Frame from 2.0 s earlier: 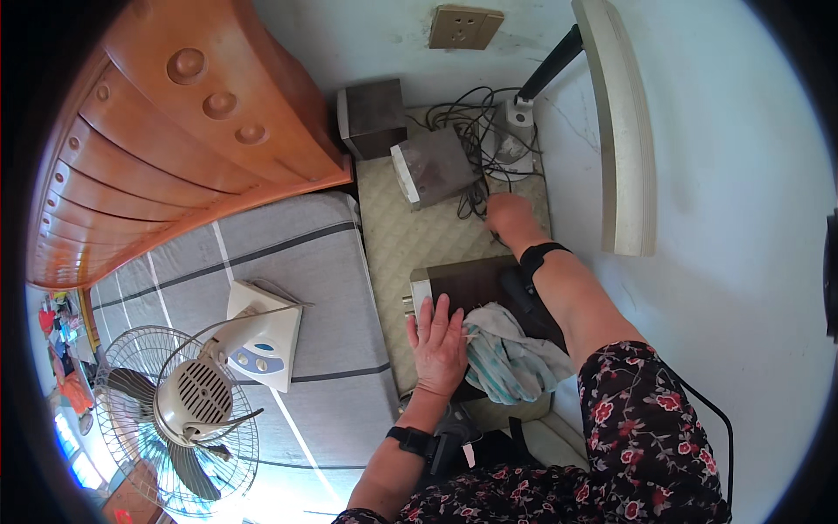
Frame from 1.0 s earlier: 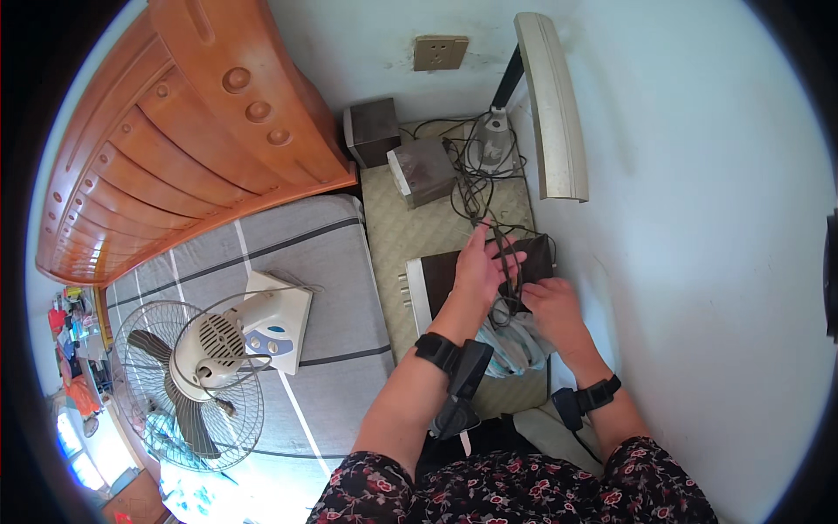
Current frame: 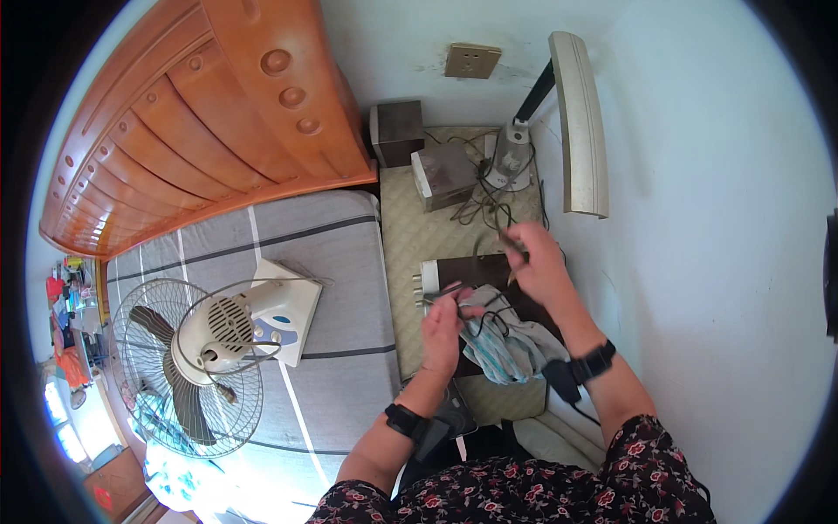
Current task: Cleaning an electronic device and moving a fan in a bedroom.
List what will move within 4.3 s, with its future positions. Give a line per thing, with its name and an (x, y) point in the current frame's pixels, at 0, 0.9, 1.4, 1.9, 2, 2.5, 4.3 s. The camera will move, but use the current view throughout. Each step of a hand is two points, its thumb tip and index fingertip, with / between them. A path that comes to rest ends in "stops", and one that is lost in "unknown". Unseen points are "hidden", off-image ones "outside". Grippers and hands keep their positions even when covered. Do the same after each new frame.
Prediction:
tangled black cables: (490, 282) (510, 326) (498, 322) (506, 351) (504, 346) (500, 337) hidden
left hand: (458, 302)/(469, 291) (501, 360)/(510, 353) (503, 364)/(504, 360) (490, 379)/(498, 369) (476, 371)/(489, 364) (462, 367)/(471, 362) unknown
right hand: (507, 258)/(506, 244) (560, 341)/(556, 325) (500, 338)/(509, 323) (526, 341)/(530, 331) (526, 341)/(529, 331) (523, 333)/(527, 329) unknown

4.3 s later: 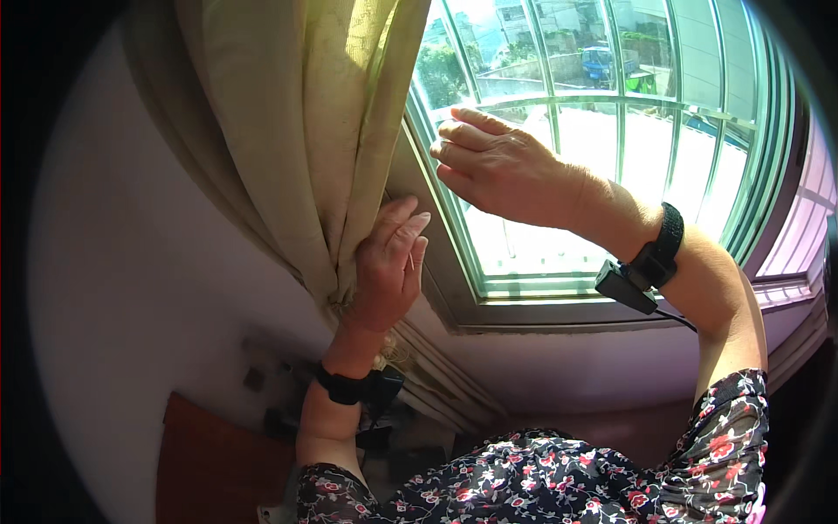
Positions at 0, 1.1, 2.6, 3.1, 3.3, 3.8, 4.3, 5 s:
beige tied curtain: (314, 144) (255, 50) (158, 56) (185, 89) (196, 114) (232, 140) (264, 126) (312, 146)
green glass sliding window pane: (602, 157) (602, 157) (602, 157) (652, 143) (675, 137) (736, 124) stops
left hand: (420, 239)/(423, 218) (259, 212)/(268, 187) (210, 248)/(208, 219) (239, 224)/(228, 204) (244, 226)/(230, 204) (257, 215)/(267, 183) (328, 213)/(343, 195) (403, 229)/(399, 217)
right hand: (461, 181)/(460, 172) (676, 158)/(681, 152) unknown

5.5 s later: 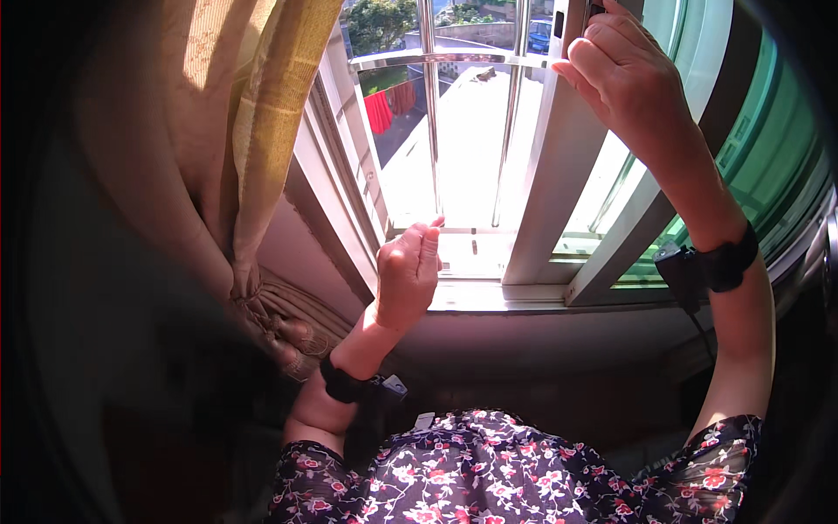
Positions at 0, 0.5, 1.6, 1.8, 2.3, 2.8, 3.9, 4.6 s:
white and teal striped towel: hidden hidden hidden hidden hidden (265, 407) (282, 385) (307, 387)
metal-framed sliding window screen: (622, 157) (630, 173) (640, 126) (640, 126) (640, 126) hidden hidden hidden
left hand: (432, 230)/(436, 236) (415, 187)/(413, 182) (354, 286)/(358, 268) (291, 366)/(295, 355) (302, 494)/(294, 491) (362, 521)/(361, 520) (294, 377)/(269, 376) (281, 393)/(280, 389)
right hand: (580, 69)/(588, 73) (583, 87)/(581, 89) (520, 284)/(515, 275) (455, 340)/(444, 332) (368, 405)/(354, 402) (311, 442)/(308, 443) (319, 398)/(296, 377) (333, 374)/(320, 356)

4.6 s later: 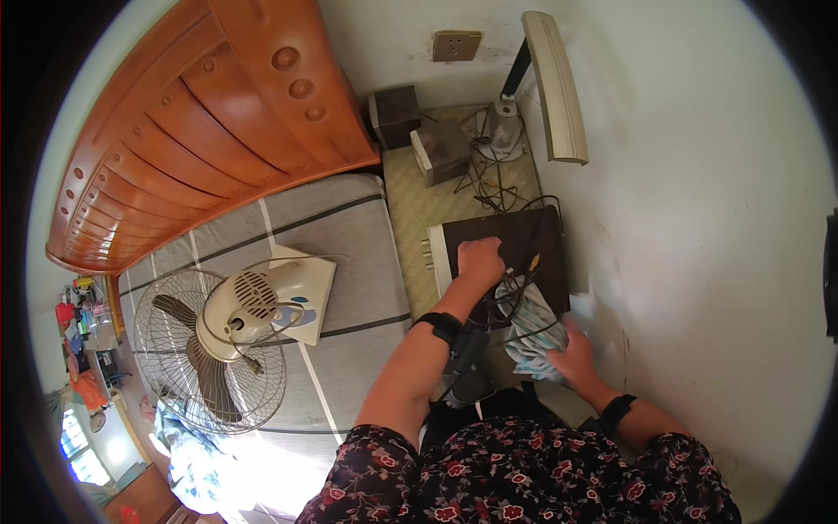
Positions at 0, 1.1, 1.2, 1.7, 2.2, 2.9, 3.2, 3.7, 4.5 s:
tangled black cables: (508, 286) (517, 312) stops
white and teal striped towel: (534, 327) (505, 255) (508, 251) (509, 224) (492, 185) (488, 209) (494, 204) (498, 207) (587, 266)
small brown and silver speaker: (441, 152) (441, 152) (441, 152) (444, 162) (460, 196) (457, 186) stops
small brown and silver speaker: (394, 115) (394, 115) (394, 115) (394, 115) (394, 115) (395, 111) (401, 117) (443, 104) (504, 235)
left hand: (497, 259)/(499, 249) (449, 260)/(452, 228) (436, 215)/(426, 171) (446, 192)/(435, 146) (457, 220)/(452, 176) (426, 125)/(387, 99) (419, 121)/(388, 94) (451, 119)/(425, 71) (507, 277)/(491, 220)
right hand: (553, 348)/(569, 316) (514, 298)/(516, 258) (505, 297)/(510, 257) (524, 260)/(522, 241) (501, 209)/(500, 194) (483, 253)/(491, 226) (482, 252)/(489, 227) (481, 245)/(490, 227) (590, 261)/(601, 243)

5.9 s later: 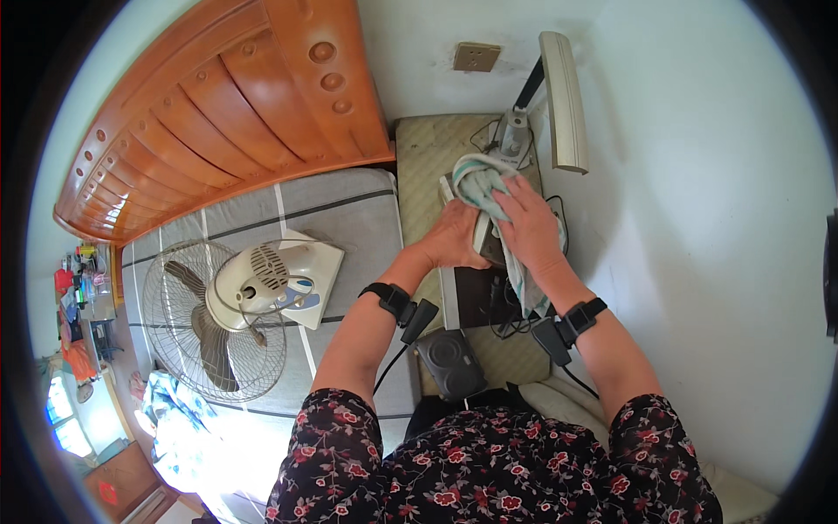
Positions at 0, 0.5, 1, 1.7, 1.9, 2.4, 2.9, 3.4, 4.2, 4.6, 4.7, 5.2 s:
white and teal striped towel: (495, 199) (526, 266) (531, 227) (560, 266) (574, 263) (546, 266) (547, 238) (565, 208) (455, 139) (469, 177) (471, 178) (521, 173)
small brown and silver speaker: (452, 190) (452, 190) (452, 190) (452, 190) (452, 190) (452, 190) (452, 190) (452, 190) (471, 193) (466, 203) (467, 202) (481, 188)
small brown and silver speaker: (498, 238) (510, 228) (506, 226) (523, 237) (520, 242) (521, 240) (519, 243) (518, 246) stops
left hand: (488, 265)/(488, 195) (487, 261)/(487, 193) (493, 259)/(483, 192) (501, 266)/(494, 201) (498, 272)/(487, 207) (502, 272)/(493, 209) (507, 275)/(496, 208) (457, 218)/(437, 188) (464, 220)/(452, 171) (465, 222)/(459, 184) (466, 221)/(461, 182) (467, 217)/(456, 170)
right hand: (504, 217)/(503, 194) (537, 294)/(527, 280) (527, 213)/(540, 200) (570, 221)/(577, 232) (582, 231)/(589, 234) (547, 298)/(543, 266) (546, 249)/(548, 224) (616, 145)/(595, 131) (453, 126)/(421, 97) (488, 191)/(457, 170) (485, 190)/(460, 174) (538, 194)/(534, 190)

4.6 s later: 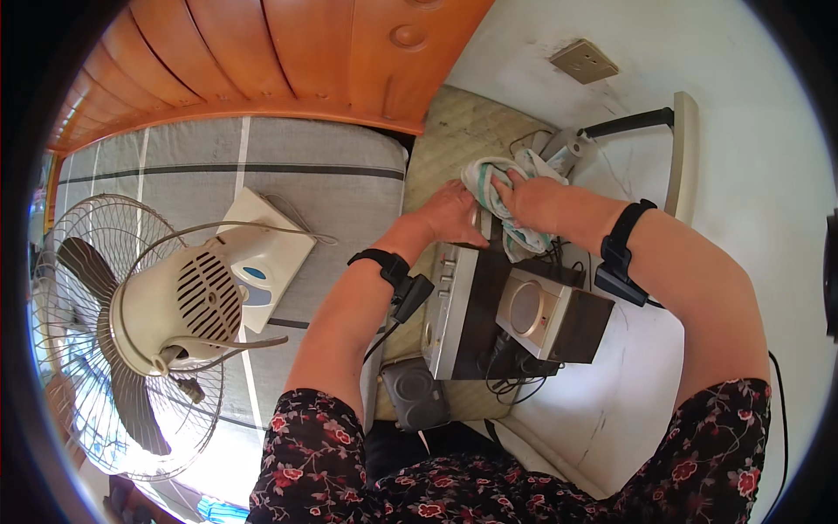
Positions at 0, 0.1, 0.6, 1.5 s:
white and teal striped towel: (508, 194) (507, 194) (561, 208) (515, 199)
small brown and silver speaker: (490, 220) (491, 220) (515, 212) (498, 224)
left hand: (483, 244)/(488, 194) (484, 244)/(492, 192) (488, 239)/(494, 178) (484, 243)/(485, 175)
right hand: (525, 220)/(495, 178) (521, 216)/(494, 182) (571, 240)/(567, 232) (532, 235)/(511, 194)

